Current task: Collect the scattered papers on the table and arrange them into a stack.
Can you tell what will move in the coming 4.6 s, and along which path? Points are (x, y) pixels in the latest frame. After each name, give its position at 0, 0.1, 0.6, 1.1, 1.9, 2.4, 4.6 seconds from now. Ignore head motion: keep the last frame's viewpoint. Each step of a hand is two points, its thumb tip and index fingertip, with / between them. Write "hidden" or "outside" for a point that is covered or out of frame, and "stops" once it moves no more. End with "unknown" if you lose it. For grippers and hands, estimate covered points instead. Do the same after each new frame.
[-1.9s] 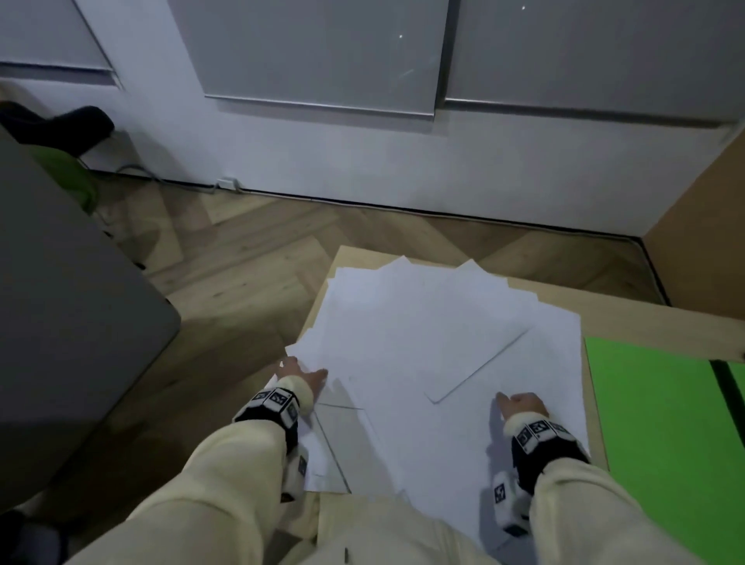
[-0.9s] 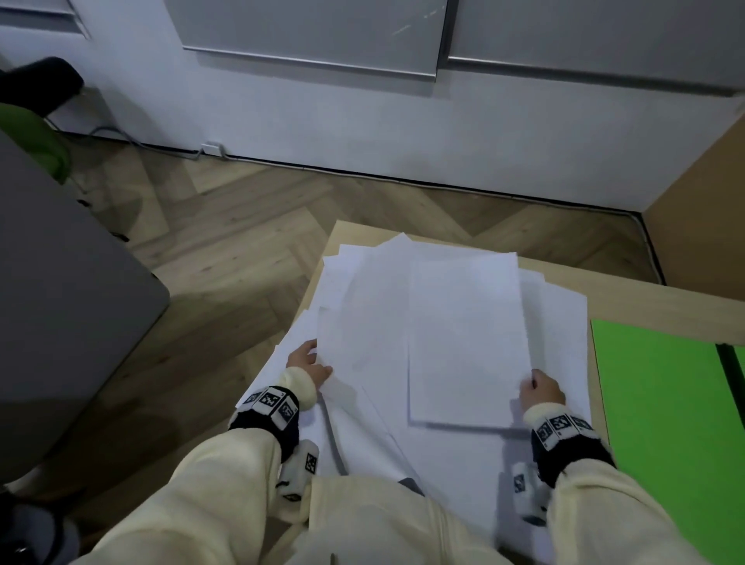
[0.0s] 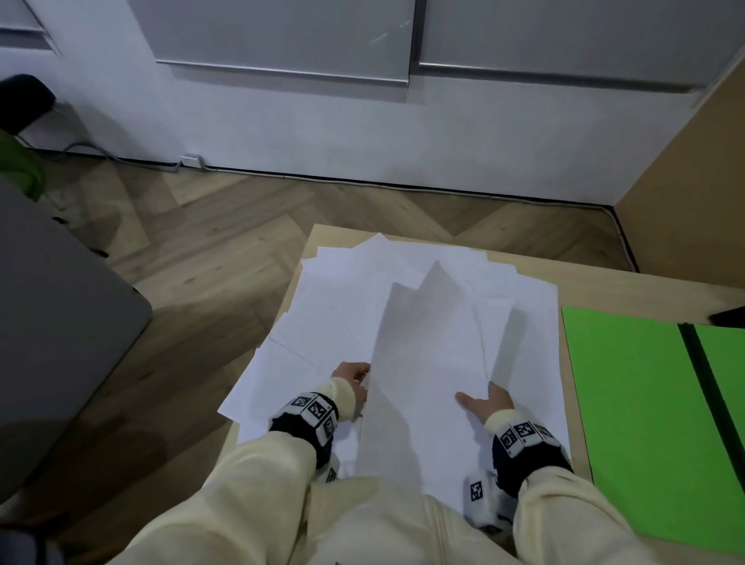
white paper sheets: (425, 367) (431, 365) (409, 355) (404, 349) (396, 351) (393, 361) (418, 366)
left hand: (370, 392)/(376, 376) (353, 380)/(362, 372) (295, 369)/(261, 357) (332, 343)/(311, 338) (334, 323)/(317, 344) (336, 350)/(321, 344) (368, 392)/(344, 378)
right hand: (459, 393)/(489, 384) (474, 389)/(500, 381) (469, 345)/(483, 335) (452, 348)/(478, 330) (427, 366)/(430, 354) (457, 408)/(466, 395) (510, 380)/(524, 392)

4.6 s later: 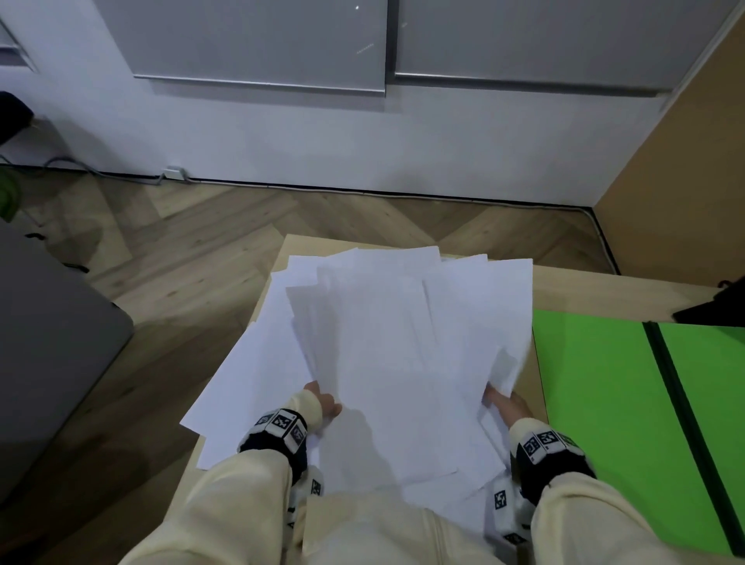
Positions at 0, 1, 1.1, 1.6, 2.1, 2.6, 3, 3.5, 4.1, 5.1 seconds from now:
left hand: (336, 402)/(314, 388) (340, 388)/(337, 381) (334, 387)/(331, 382) (321, 394)/(319, 387) (304, 395)/(305, 392) (319, 390)/(322, 388) (336, 379)/(331, 388) (361, 394)/(357, 371) (285, 391)/(237, 390) (315, 372)/(294, 371)
right hand: (476, 384)/(492, 396) (483, 412)/(514, 411) (494, 408)/(523, 407) (492, 387)/(516, 393) (491, 396)/(516, 394) (578, 275)/(595, 274) (478, 338)/(486, 340) (451, 389)/(483, 379) (482, 389)/(500, 384) (504, 384)/(528, 370)

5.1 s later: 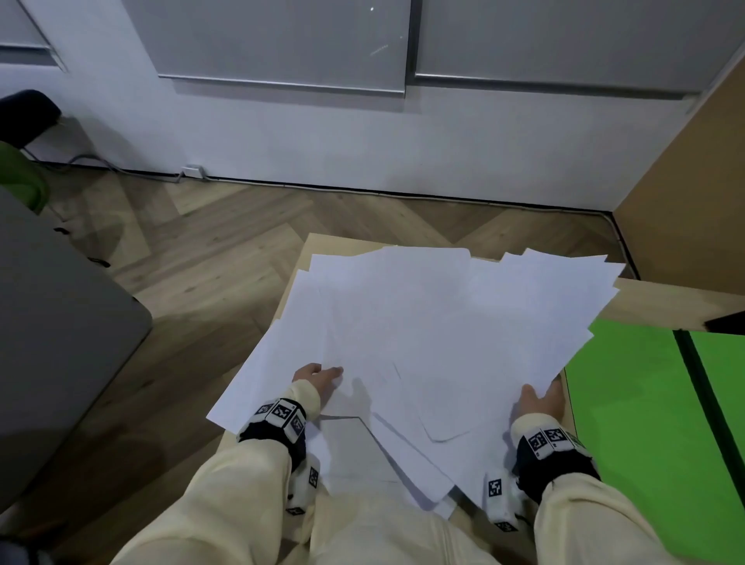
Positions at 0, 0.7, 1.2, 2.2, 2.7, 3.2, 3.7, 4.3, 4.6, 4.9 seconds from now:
white paper sheets: (419, 367) (425, 363) (414, 374) (406, 373) (390, 376) (392, 376) (396, 377) (404, 375) (403, 377) (395, 377)
left hand: (339, 372)/(318, 370) (353, 350)/(344, 347) (371, 363)/(364, 356) (334, 373)/(333, 375) (277, 384)/(244, 390) (281, 382)/(263, 380) (290, 381)/(276, 381) (300, 366)/(274, 367) (291, 388)/(254, 377) (284, 355)/(257, 374)
right hand: (531, 389)/(556, 376) (524, 368)/(530, 353) (485, 375)/(506, 361) (482, 375)/(501, 365) (478, 375)/(497, 370) (487, 380)/(500, 379) (479, 377)/(497, 368) (500, 380)/(515, 363) (492, 381)/(508, 379) (490, 382)/(507, 371)

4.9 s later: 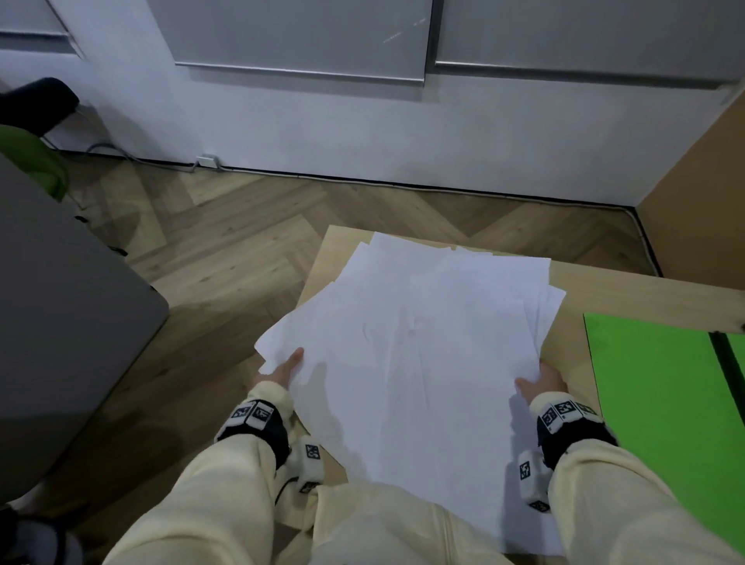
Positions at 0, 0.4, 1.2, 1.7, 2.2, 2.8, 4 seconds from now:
white paper sheets: (419, 373) (416, 369) (413, 367) (410, 367) (403, 364) (410, 372) (418, 373)
left hand: (308, 349)/(279, 366) (326, 357)/(295, 361) (356, 359)/(316, 365) (344, 362)/(306, 360) (311, 355)/(290, 360) (344, 374)/(307, 361) (362, 355)/(327, 369)
right hand: (516, 381)/(533, 370) (492, 373)/(514, 369) (443, 370)/(452, 365) (493, 368)/(525, 373) (507, 393)/(523, 391) (490, 390)/(529, 390) (473, 392)/(504, 385)

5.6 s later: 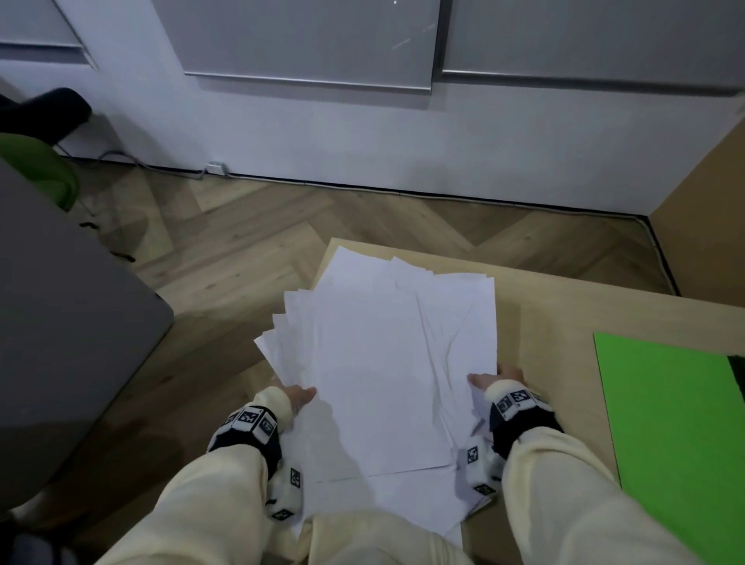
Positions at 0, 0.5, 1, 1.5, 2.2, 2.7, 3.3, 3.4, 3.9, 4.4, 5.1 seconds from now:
white paper sheets: (390, 382) (405, 387) (436, 390) (444, 401) (460, 389) (474, 404) (485, 413) (481, 411) (477, 412) (463, 397) (466, 396)
left hand: (322, 392)/(289, 391) (335, 390)/(310, 384) (347, 387)/(324, 390) (387, 397)/(360, 384) (404, 413)/(375, 396) (350, 379)/(354, 375) (350, 270)/(355, 250) (415, 318)/(432, 298) (458, 391)/(445, 395) (410, 413)/(381, 384) (398, 389)/(379, 363)

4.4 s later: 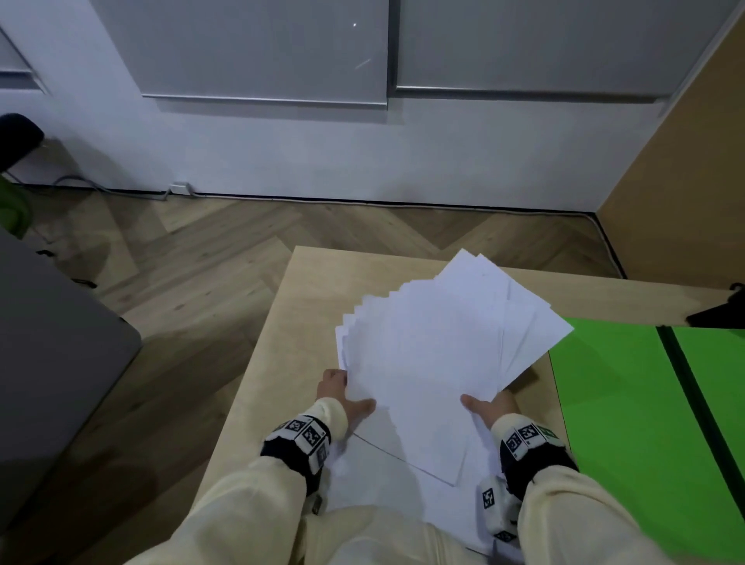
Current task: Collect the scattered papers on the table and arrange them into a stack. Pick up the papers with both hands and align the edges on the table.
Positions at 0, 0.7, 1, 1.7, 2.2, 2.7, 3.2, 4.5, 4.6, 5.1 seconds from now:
white paper sheets: (425, 384) (426, 382) (419, 383) (416, 397) (417, 381) (473, 185) (489, 208) (439, 271) (445, 268) (448, 287)
left hand: (376, 404)/(348, 380) (361, 381)/(344, 360) (369, 385)/(343, 378) (378, 385)/(352, 392) (358, 397)/(344, 374) (379, 273)/(358, 262) (386, 266)/(375, 245) (372, 229)/(359, 241) (372, 219)/(363, 231) (386, 227)/(370, 223)
right hand: (463, 399)/(488, 401) (519, 344)/(513, 362) (487, 350)/(486, 356) (491, 362)/(498, 362) (465, 413)/(478, 398) (503, 279)/(523, 274) (497, 272)/(518, 266) (471, 290)/(486, 286) (486, 281)/(511, 276) (476, 315)/(494, 293)

